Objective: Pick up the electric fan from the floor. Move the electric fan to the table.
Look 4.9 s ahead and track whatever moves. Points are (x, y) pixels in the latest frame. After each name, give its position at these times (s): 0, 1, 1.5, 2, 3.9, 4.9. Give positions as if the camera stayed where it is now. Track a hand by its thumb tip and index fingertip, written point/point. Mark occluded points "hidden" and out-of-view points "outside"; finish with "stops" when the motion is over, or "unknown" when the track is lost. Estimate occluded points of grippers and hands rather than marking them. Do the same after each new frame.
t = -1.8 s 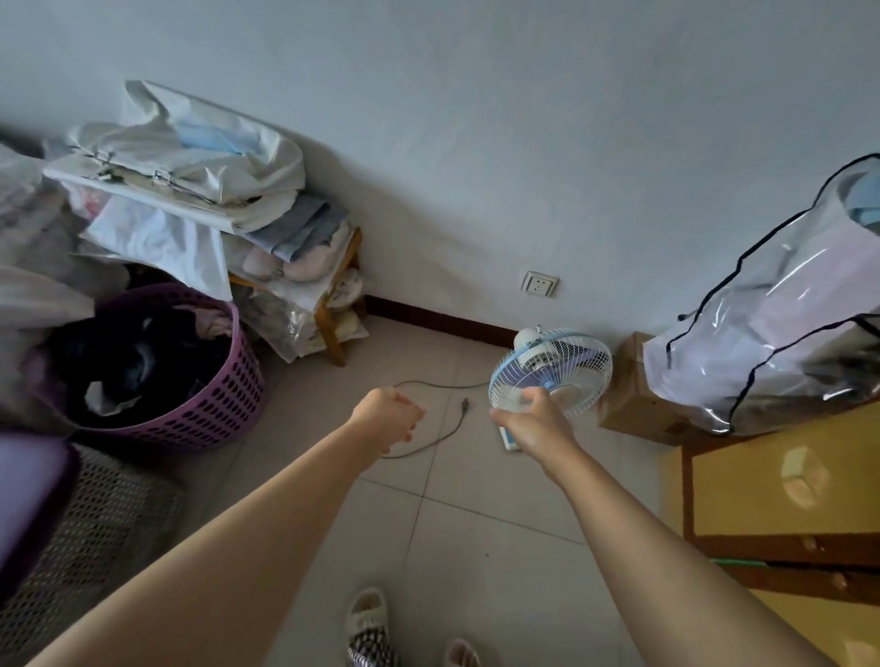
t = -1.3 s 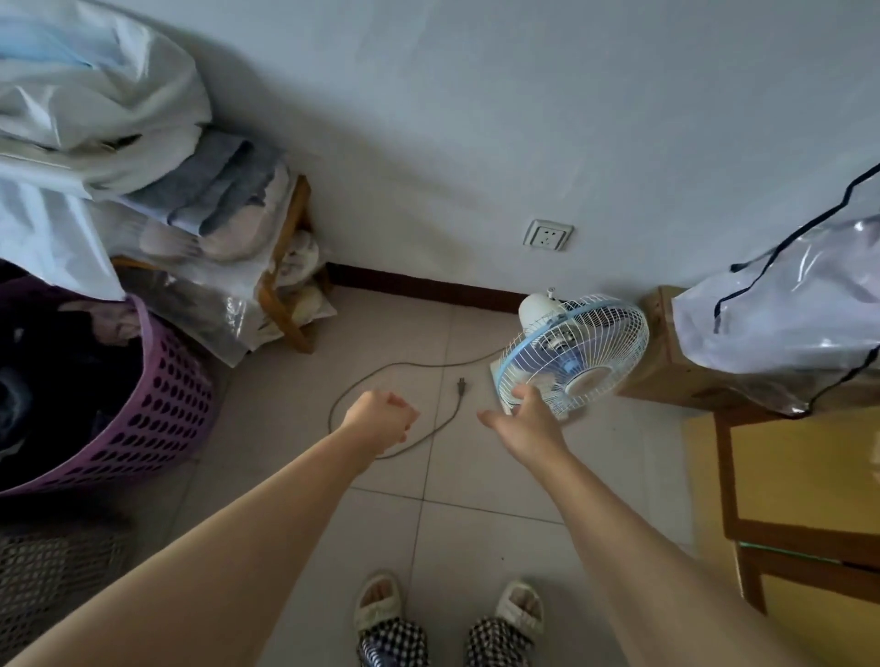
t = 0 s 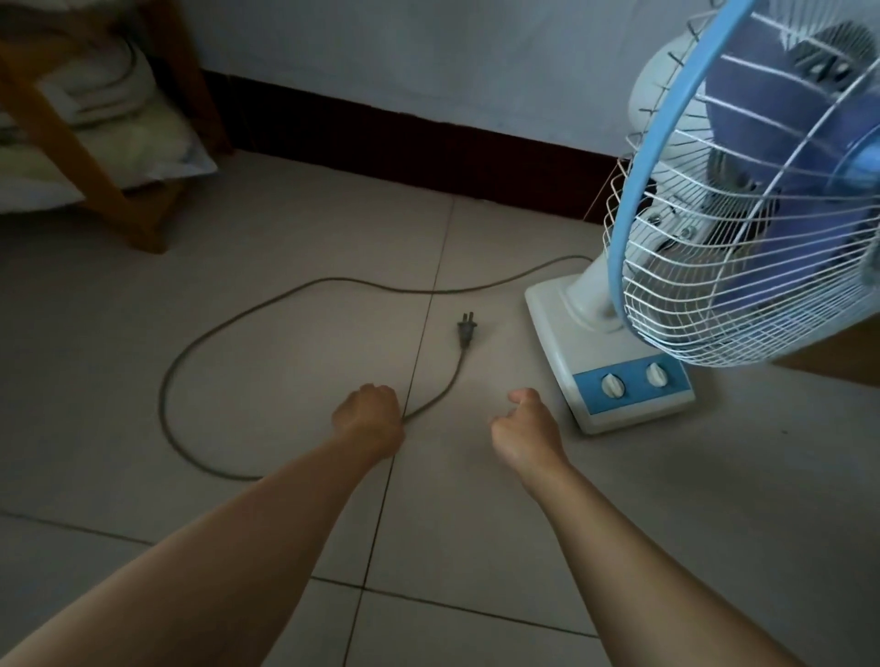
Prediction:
white and blue electric fan: (708, 227) (708, 227) (708, 227) (708, 227) (643, 226) (718, 177)
grey power cord with plug: (410, 415) (402, 391) (516, 405) (549, 423) (485, 340) (489, 349)
left hand: (393, 421)/(387, 406) (341, 378)/(312, 405) (511, 385)/(529, 387) (552, 370)/(582, 380) (533, 341)/(518, 351) (549, 335)/(527, 353)
right hand: (500, 420)/(510, 392) (631, 441)/(613, 453) (554, 438)/(562, 440) (586, 454)/(583, 420) (608, 347)/(628, 375) (649, 360)/(655, 400)

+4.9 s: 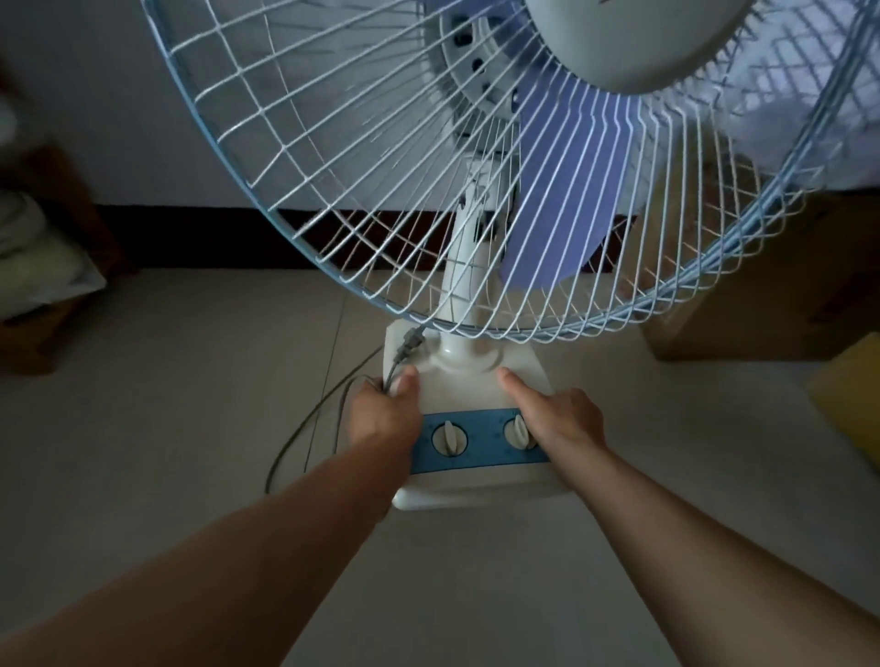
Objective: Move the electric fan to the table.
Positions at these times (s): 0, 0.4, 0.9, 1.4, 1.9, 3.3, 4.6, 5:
white and blue electric fan: (488, 193) outside hidden hidden hidden hidden hidden hidden
grey power cord with plug: (349, 386) (324, 272) outside hidden hidden hidden hidden hidden
left hand: (407, 362)/(401, 386) (392, 227)/(377, 275) outside unknown
right hand: (502, 365)/(537, 407) (536, 230)/(578, 296) outside unknown

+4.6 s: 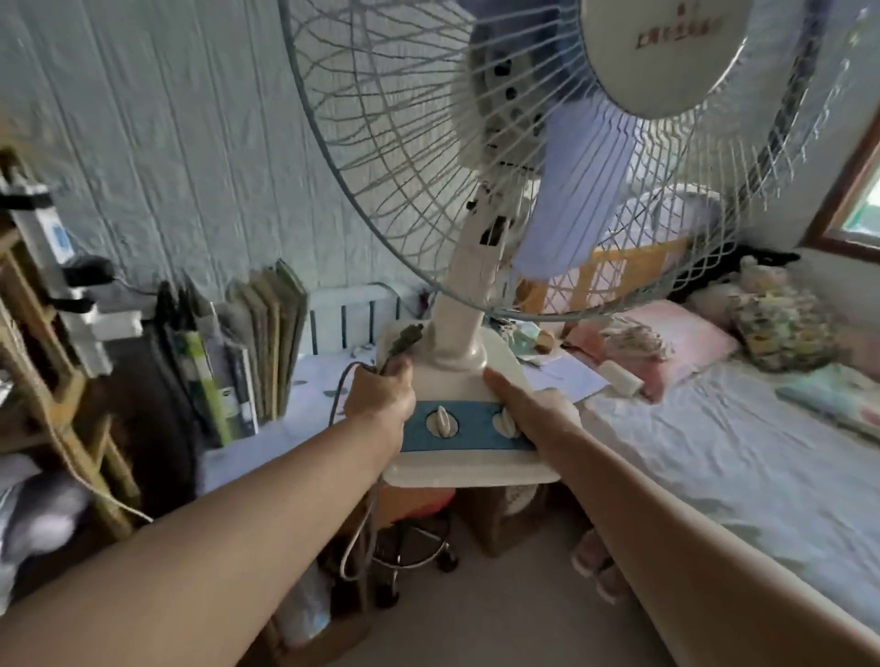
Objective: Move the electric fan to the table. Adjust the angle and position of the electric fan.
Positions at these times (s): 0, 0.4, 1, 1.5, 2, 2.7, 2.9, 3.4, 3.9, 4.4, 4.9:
white and blue electric fan: (502, 199) (434, 191) (412, 259) (423, 296) (426, 307) (431, 313) (435, 311) (448, 305) (450, 304) (454, 294) (461, 299)
grey power cord with plug: (351, 371) (323, 324) (353, 366) (377, 400) (382, 404) (380, 405) (385, 403) (402, 401) (390, 392) (354, 366) (327, 382)
left hand: (398, 352)/(378, 372) (360, 308)/(353, 332) (378, 351)/(372, 368) (405, 382)/(396, 399) (410, 387)/(403, 405) (422, 391)/(405, 412) (431, 390)/(412, 411) (451, 387)/(438, 398) (426, 395)/(428, 403) (385, 378)/(381, 390) (357, 400)/(347, 391)
right hand: (486, 365)/(508, 403) (422, 320)/(444, 353) (426, 348)/(445, 372) (446, 374)/(465, 390) (447, 377)/(466, 392) (454, 378)/(476, 384) (456, 374)/(479, 380) (461, 365)/(483, 365) (467, 382)/(488, 373) (446, 389)/(470, 374) (423, 392)/(457, 380)

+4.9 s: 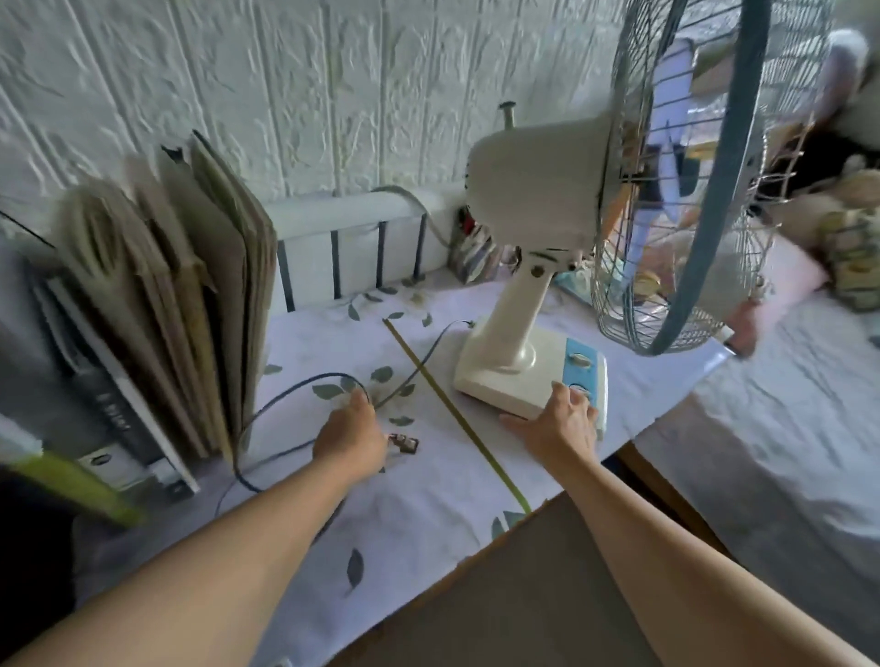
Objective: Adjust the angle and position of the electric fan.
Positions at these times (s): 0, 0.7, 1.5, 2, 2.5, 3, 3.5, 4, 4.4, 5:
white and blue electric fan: (577, 234) (584, 241) (586, 235) (583, 229) (571, 235) (570, 233) (570, 233) (605, 222) stops
grey power cord with plug: (323, 392) hidden hidden hidden hidden (404, 421) stops
left hand: (381, 425)/(361, 402) (520, 348)/(495, 302) (553, 305)/(527, 280) (560, 306)/(526, 282) (559, 308)/(527, 288) (576, 313)/(528, 302) (587, 313)/(531, 306) (562, 345)/(506, 298) (549, 323)/(505, 269) (496, 297)/(488, 251)
right hand: (503, 412)/(556, 384) (535, 425)/(551, 374) (549, 413)/(547, 357) (575, 408)/(562, 352) (558, 398)/(553, 352) (575, 361)/(549, 335) (577, 357)/(557, 328) (603, 368)/(611, 309) (587, 304)/(687, 233) (541, 201)/(667, 223)

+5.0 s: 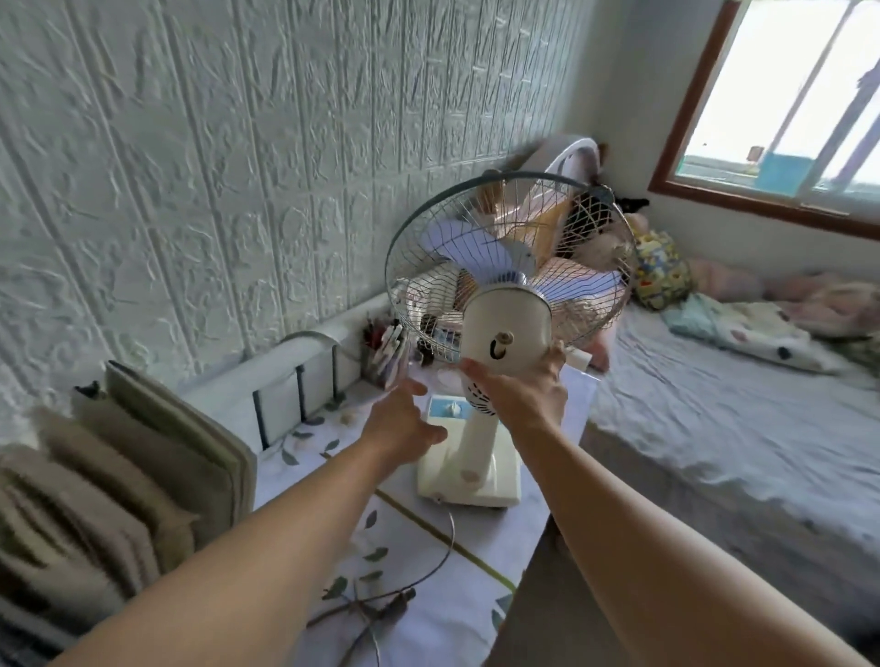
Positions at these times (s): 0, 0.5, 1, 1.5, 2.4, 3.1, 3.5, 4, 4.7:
white and blue electric fan: (499, 337) (507, 333) (520, 332) (521, 331) (523, 333) (523, 334) (521, 331) (520, 329) (510, 333)
left hand: (447, 432)/(424, 390) (461, 420)/(443, 383) (484, 405)/(476, 380) (495, 383)/(496, 388) (494, 381)/(492, 398) (492, 389)/(494, 396) (499, 382)/(496, 379) (501, 387)/(497, 380) (499, 390)/(496, 379)
right hand: (462, 356)/(545, 344) (495, 357)/(556, 328) (519, 363)/(565, 324) (522, 363)/(571, 322) (517, 364)/(562, 328) (519, 362)/(565, 326) (521, 360)/(567, 324) (518, 344)/(555, 324) (510, 319)/(547, 320)

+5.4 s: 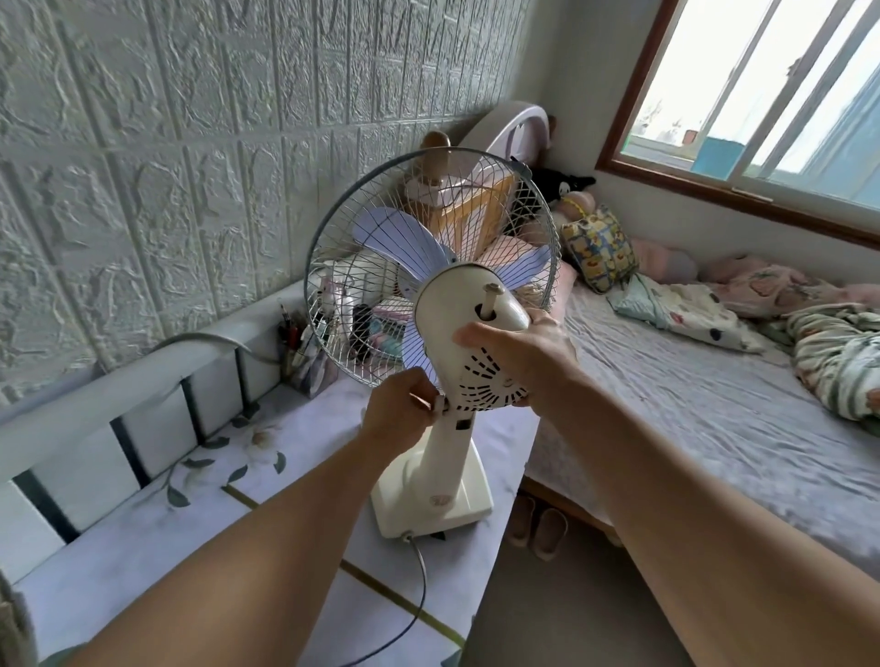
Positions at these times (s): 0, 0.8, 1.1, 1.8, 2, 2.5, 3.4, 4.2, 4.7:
white and blue electric fan: (454, 330) (454, 329) (454, 331) (453, 330) (451, 332) (448, 332) (459, 345) (472, 338) (431, 339)
left hand: (431, 408)/(434, 404) (444, 399)/(442, 413) (442, 410)/(431, 408) (444, 408)/(443, 411) (440, 409)/(429, 409) (430, 412)/(414, 391) (434, 434)/(417, 404) (491, 438)/(436, 424) (467, 424)/(426, 417)
right hand: (455, 330)/(498, 321) (460, 332)/(502, 321) (457, 331)/(501, 321) (457, 331)/(498, 320) (456, 332)/(498, 319) (450, 325)/(499, 321) (482, 402)/(545, 359) (501, 457)/(501, 417) (464, 450)/(463, 424)

